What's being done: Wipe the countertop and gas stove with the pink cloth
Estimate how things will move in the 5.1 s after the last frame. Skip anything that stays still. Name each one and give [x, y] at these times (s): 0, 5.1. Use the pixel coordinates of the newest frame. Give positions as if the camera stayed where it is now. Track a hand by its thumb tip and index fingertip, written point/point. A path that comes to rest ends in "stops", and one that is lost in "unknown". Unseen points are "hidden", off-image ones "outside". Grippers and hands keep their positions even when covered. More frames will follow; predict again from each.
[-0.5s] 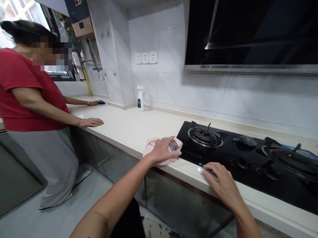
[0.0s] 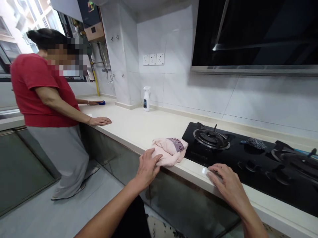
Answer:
pink cloth: [169, 150] [186, 126]
left hand: [156, 164]/[162, 156] [191, 124]/[191, 126]

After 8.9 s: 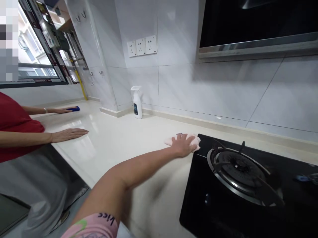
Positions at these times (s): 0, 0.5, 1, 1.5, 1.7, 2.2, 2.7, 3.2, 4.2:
pink cloth: [185, 141] [156, 163] [157, 142] [157, 198] [160, 214] outside [226, 212] [195, 184] [213, 232]
left hand: [196, 144]/[194, 137] [159, 169]/[162, 156] [168, 142]/[165, 135] [170, 214]/[170, 188] [171, 232]/[174, 205] outside [207, 208]/[205, 176] [165, 182]/[164, 175] [166, 185]/[166, 180]

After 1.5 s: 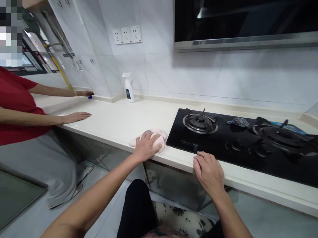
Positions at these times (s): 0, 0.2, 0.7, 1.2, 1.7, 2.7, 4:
pink cloth: [153, 140] [155, 145] [175, 149] [187, 136] [173, 130] [180, 143] [256, 158]
left hand: [160, 145]/[160, 136] [162, 150]/[162, 141] [177, 151]/[180, 144] [178, 136]/[178, 124] [157, 133]/[156, 132] [157, 134]/[157, 134] [157, 134]/[156, 132]
right hand: [197, 160]/[194, 159] [199, 162]/[194, 162] [209, 160]/[204, 163] [208, 157]/[203, 154] [170, 136]/[169, 129] [174, 148]/[172, 141] [251, 164]/[251, 158]

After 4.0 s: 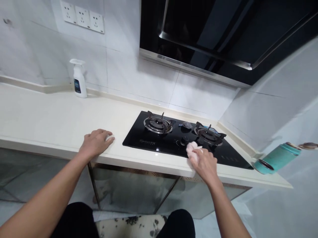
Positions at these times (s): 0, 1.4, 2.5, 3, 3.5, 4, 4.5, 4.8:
pink cloth: [194, 152] [174, 135] [214, 155] [200, 143] [188, 134] [189, 137] [196, 147] [210, 161]
right hand: [191, 157]/[192, 153] [184, 135]/[177, 135] [218, 156]/[219, 159] unknown

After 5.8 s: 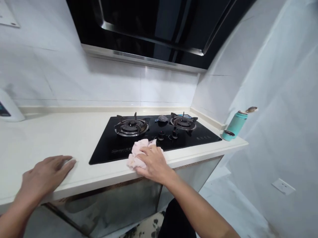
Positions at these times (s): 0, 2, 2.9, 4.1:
pink cloth: [142, 154] [202, 145] [101, 180] [133, 159]
left hand: [71, 160]/[71, 161] [76, 160]/[70, 160] [99, 165]/[104, 159] [128, 154]/[127, 141]
right hand: [134, 168]/[136, 159] [201, 146]/[204, 146] [88, 207]/[88, 179] [143, 157]/[144, 146]

